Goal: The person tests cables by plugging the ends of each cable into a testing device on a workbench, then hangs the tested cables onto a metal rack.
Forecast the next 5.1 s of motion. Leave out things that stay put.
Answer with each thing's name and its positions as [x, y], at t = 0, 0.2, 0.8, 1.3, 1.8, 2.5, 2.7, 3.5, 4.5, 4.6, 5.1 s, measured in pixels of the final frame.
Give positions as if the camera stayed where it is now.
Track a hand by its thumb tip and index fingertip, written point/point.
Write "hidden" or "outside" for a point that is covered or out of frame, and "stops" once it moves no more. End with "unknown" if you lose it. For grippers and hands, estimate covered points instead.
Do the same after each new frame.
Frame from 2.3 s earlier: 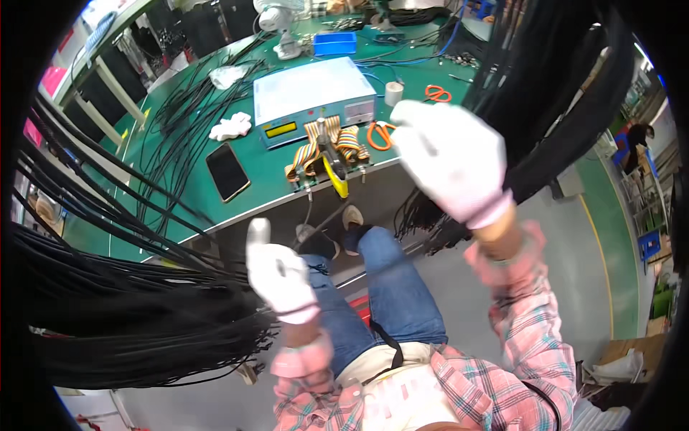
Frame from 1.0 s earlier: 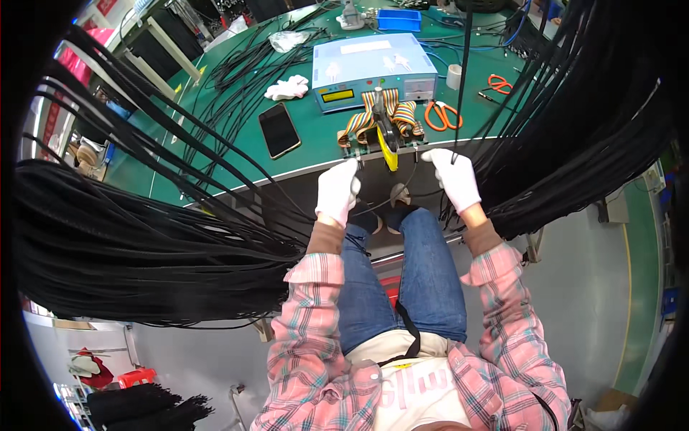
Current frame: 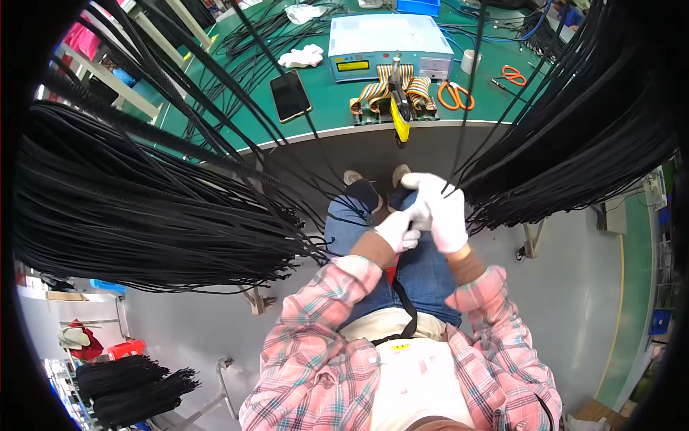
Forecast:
black braided cable: [465, 113] [485, 123] [480, 156] [448, 160] [395, 141] [391, 145] [392, 147] [353, 161] [359, 153] [358, 152] [452, 252]
left hand: [417, 209]/[430, 218] [424, 215]/[434, 218] [404, 188]/[410, 178] [404, 181]/[407, 167] [373, 139]/[378, 138] [373, 135]/[371, 140] [373, 133]/[371, 140] [306, 185]/[305, 185] [434, 241]/[433, 247] [437, 242]/[435, 247] [359, 182]/[356, 161]
right hand: [426, 189]/[410, 180] [417, 240]/[403, 228] [444, 273]/[424, 254] [423, 158]/[412, 150] [436, 140]/[423, 141] [431, 141]/[420, 144] [429, 142]/[420, 145] [429, 136]/[422, 143] [429, 137]/[422, 144] [427, 137]/[422, 142] [498, 102]/[500, 82]

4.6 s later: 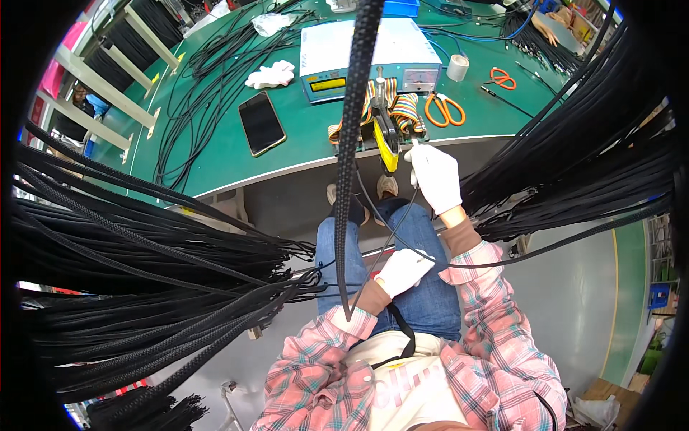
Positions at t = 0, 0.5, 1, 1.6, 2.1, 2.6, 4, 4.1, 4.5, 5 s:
black braided cable: [342, 199] [449, 293] [260, 278] [174, 174] [209, 209] [257, 134] hidden hidden hidden hidden
black braided cable: hidden hidden hidden [494, 77] [472, 111] [466, 170] [400, 163] [411, 172] [383, 167] [386, 173]
left hand: [430, 264]/[428, 268] [344, 219]/[340, 195] [350, 177]/[356, 155] [343, 166]/[355, 165] [367, 205]/[377, 211] [407, 218]/[417, 221] [354, 168]/[369, 158] [354, 168]/[368, 158] [352, 165]/[361, 155] [351, 171]/[360, 163]
right hand: [415, 158]/[409, 163] [505, 141]/[509, 117] unknown

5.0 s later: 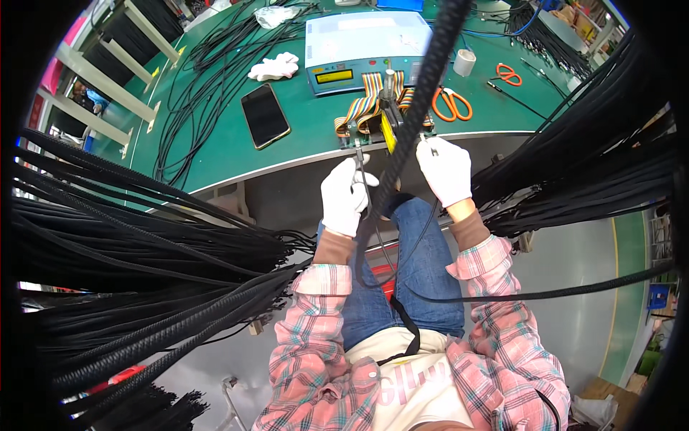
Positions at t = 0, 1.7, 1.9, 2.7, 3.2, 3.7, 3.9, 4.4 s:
black braided cable: [395, 167] [72, 221] [72, 221] [206, 194] [251, 127] hidden hidden hidden
black braided cable: hidden hidden [539, 75] [476, 94] [477, 147] [377, 174] [381, 183] [347, 163]
left hand: [357, 165]/[365, 156] [420, 159]/[441, 142] [410, 164]/[422, 147] [361, 196]/[372, 203] [411, 214]/[420, 217] [401, 207]/[404, 193] [406, 211]/[407, 192] [363, 168]/[372, 156]

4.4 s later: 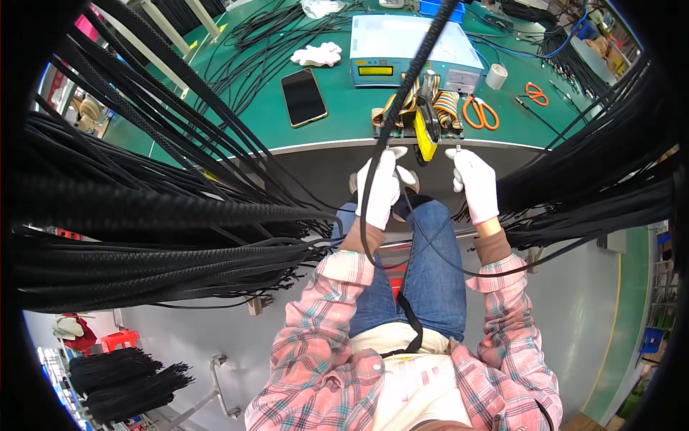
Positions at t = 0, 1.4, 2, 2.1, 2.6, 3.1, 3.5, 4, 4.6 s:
black braided cable: [377, 154] [276, 170] [300, 181] [309, 184] [336, 205] [341, 231] [315, 226] [276, 156] [279, 136]
black braided cable: hidden hidden hidden hidden hidden [550, 63] [527, 87] [515, 112] [521, 198]
left hand: [392, 160]/[401, 151] [395, 144]/[392, 147] [419, 228]/[422, 237] [444, 265]/[445, 270] [282, 170]/[296, 142] [458, 180]/[475, 162] [370, 154]/[377, 151] [396, 168]/[401, 174] [427, 216]/[434, 220]
right hand: [459, 162]/[449, 157] [456, 152]/[441, 152] [456, 146]/[442, 146] [456, 145]/[443, 144] unknown

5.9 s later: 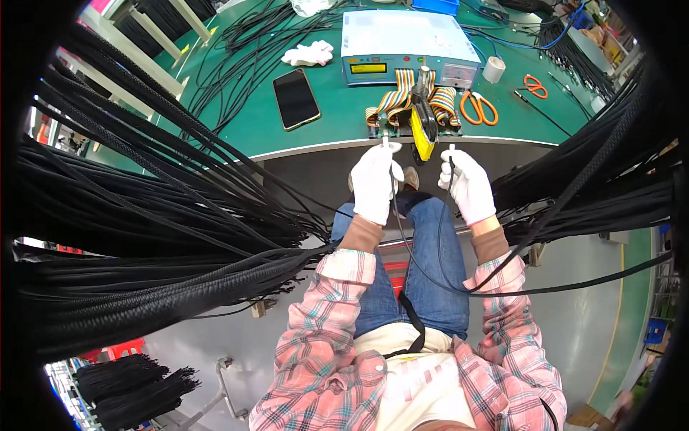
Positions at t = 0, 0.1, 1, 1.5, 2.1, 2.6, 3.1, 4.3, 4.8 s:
black braided cable: [560, 205] [564, 203] [573, 210] [582, 214] [347, 192] [343, 219] [236, 159] [264, 147] hidden
black braided cable: hidden hidden hidden hidden hidden hidden [529, 72] [535, 201] [537, 222]
left hand: [387, 152]/[398, 146] [385, 151]/[397, 145] [377, 147]/[391, 142] [408, 211]/[416, 213] [297, 173]/[310, 150] [439, 169]/[451, 150] [376, 146]/[383, 146] [418, 208]/[426, 207] [413, 201]/[419, 189]
right hand: [457, 159]/[444, 155] [457, 157]/[445, 154] [453, 145]/[448, 147] [453, 142]/[447, 142] unknown

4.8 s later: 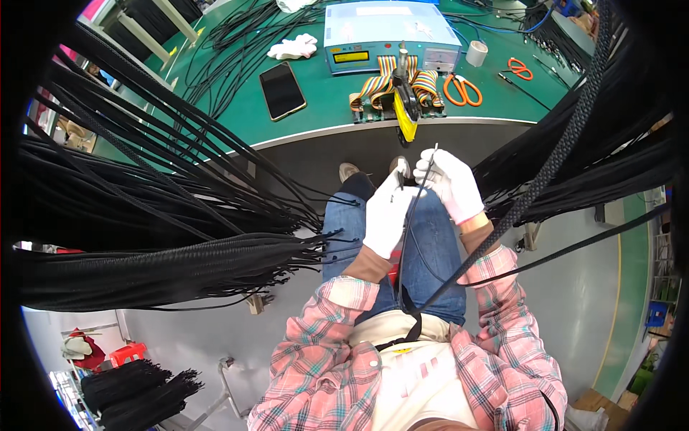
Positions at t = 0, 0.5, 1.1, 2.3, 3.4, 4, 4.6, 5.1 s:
black braided cable: [527, 199] [461, 145] [483, 162] [261, 157] [388, 92] hidden hidden hidden
left hand: [402, 185]/[408, 172] [381, 137]/[389, 132] [376, 138]/[380, 138] [396, 191]/[401, 193] [366, 133]/[378, 139] [355, 283]/[351, 270] [345, 292]/[341, 284] [345, 290]/[343, 281]
right hand: [438, 158]/[425, 153] [441, 133]/[430, 133] [433, 141]/[428, 139] [427, 124]/[434, 129] [425, 141]/[426, 144] unknown

